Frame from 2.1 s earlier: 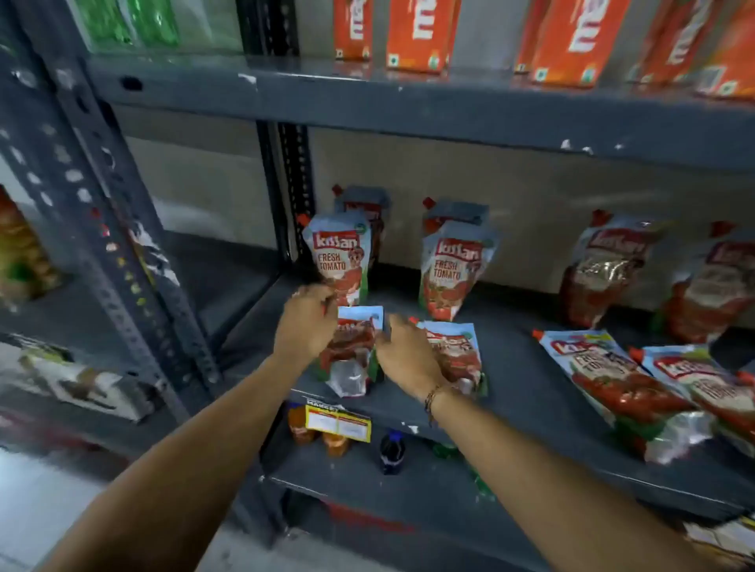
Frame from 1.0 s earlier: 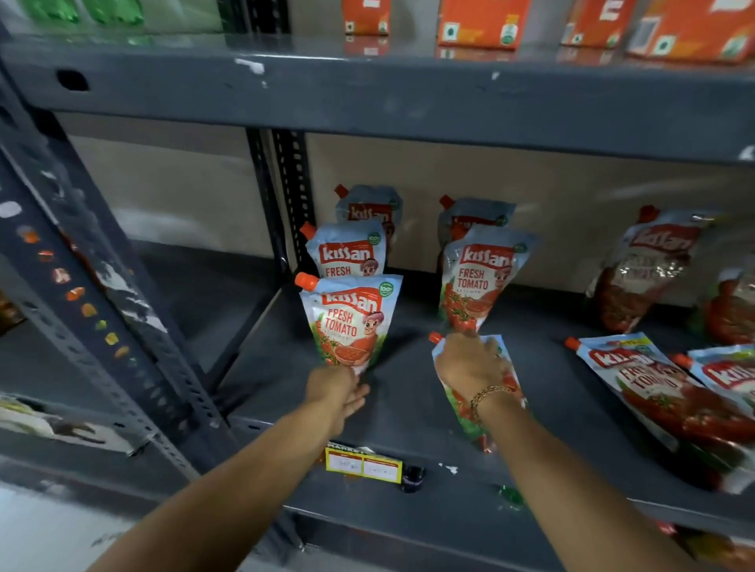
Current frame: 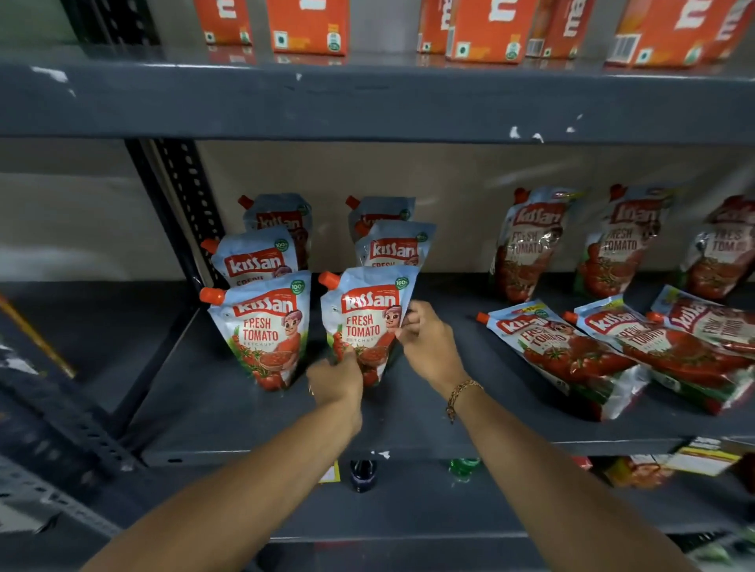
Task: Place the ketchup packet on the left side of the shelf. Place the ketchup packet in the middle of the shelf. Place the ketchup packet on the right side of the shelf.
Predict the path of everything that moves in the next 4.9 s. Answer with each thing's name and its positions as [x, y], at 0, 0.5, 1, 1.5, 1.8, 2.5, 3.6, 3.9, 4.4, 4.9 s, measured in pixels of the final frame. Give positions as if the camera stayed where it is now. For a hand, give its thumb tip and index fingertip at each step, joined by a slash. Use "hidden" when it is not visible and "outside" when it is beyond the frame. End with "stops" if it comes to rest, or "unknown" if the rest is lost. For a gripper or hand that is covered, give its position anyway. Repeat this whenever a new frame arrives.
large Kissan ketchup pouch: [564, 356] [548, 356] [549, 317] [576, 312] [586, 316] stops
large Kissan ketchup pouch: [661, 350] [661, 350] [661, 350] [654, 349] [627, 354] [662, 295] [682, 304] stops
large Kissan ketchup pouch: [710, 321] [710, 321] [710, 321] [710, 321] [710, 321] [710, 321] [689, 352] [699, 303] [712, 301] [735, 300]
left hand: [349, 349]/[344, 356] [527, 342]/[536, 348] [548, 315]/[542, 307] [551, 341]/[566, 355] [646, 342]/[623, 350] [669, 311]/[652, 308] [739, 346]/[709, 347] outside/[735, 299] outside/[742, 288] outside
right hand: [400, 327]/[400, 308] [576, 313]/[576, 318] [595, 311]/[595, 305] [627, 325]/[615, 315] [681, 336]/[667, 326] [719, 303]/[720, 302] outside/[748, 332] outside outside outside

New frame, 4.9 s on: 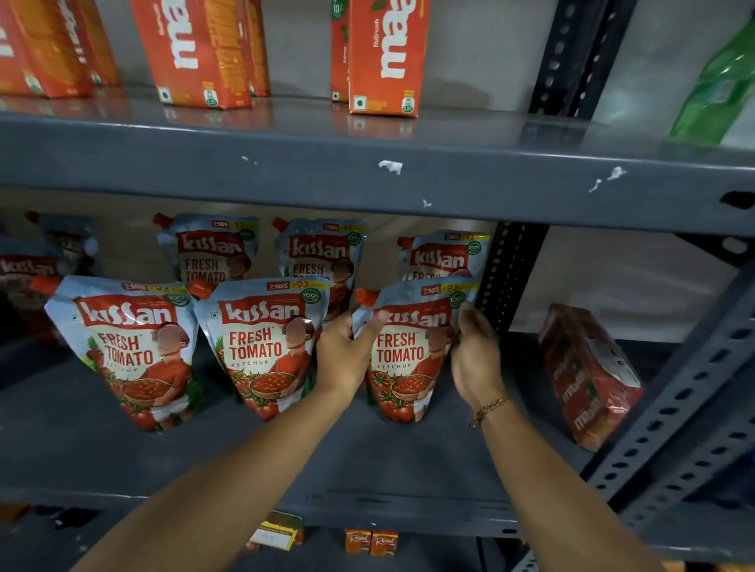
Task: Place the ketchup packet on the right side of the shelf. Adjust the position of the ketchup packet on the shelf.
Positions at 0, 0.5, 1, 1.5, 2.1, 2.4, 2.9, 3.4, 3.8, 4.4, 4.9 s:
large Kissan ketchup pouch: [132, 351] [132, 351] [132, 351] [132, 351] [132, 351] [132, 351] [132, 351] [132, 351] [132, 351] [148, 343] [152, 340]
large Kissan ketchup pouch: [262, 346] [262, 346] [262, 346] [264, 345] [280, 347] [310, 349] [314, 349] [316, 347] [312, 340] [327, 353] [327, 353]
large Kissan ketchup pouch: [408, 348] [440, 349] [450, 351] [455, 346] [450, 357] stops
left hand: [380, 316]/[372, 337] [410, 317]/[414, 339] [417, 320]/[426, 332] [310, 345]/[341, 364] [242, 323]/[248, 325] [274, 323]/[281, 320] [275, 324]/[281, 321] [269, 326]/[279, 331] [153, 389]/[181, 395] [125, 329]/[140, 332] [129, 325]/[140, 334]
right hand: [460, 306]/[448, 297] [487, 318]/[484, 315] [503, 322]/[491, 316] [414, 351]/[430, 327] [322, 322]/[311, 320] [354, 323]/[344, 323] [357, 327]/[347, 323] [359, 339]/[359, 331] [264, 399]/[272, 409] [195, 339]/[178, 333] [198, 334]/[184, 327]

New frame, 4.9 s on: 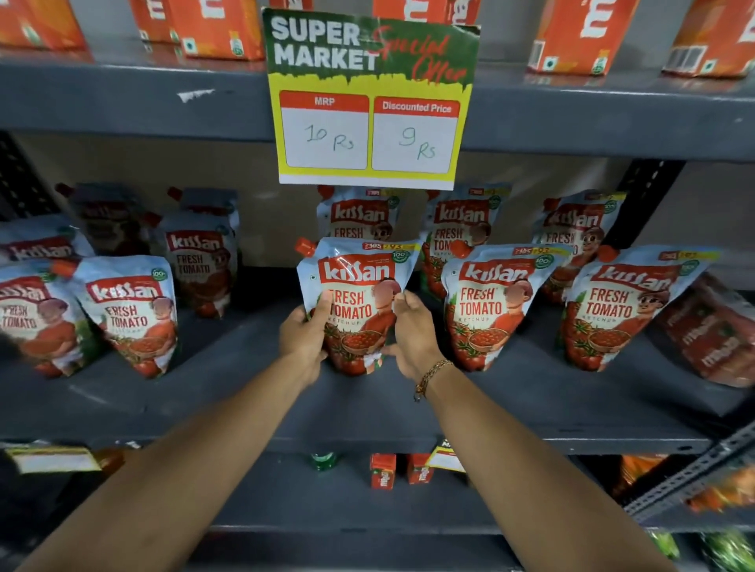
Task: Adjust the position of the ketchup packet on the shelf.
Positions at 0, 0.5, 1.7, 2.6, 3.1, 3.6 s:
small Kissan ketchup pouch: [130, 315] [130, 315] [175, 309] [196, 304] stops
left hand: [329, 292]/[331, 300] [332, 298]/[335, 307] [128, 304]/[145, 302] [22, 317]/[50, 339] outside/[8, 296] outside
right hand: [399, 297]/[381, 291] [398, 304]/[392, 305] [204, 297]/[191, 299] [85, 315]/[102, 313] [54, 315]/[39, 313] [44, 321]/[53, 306]

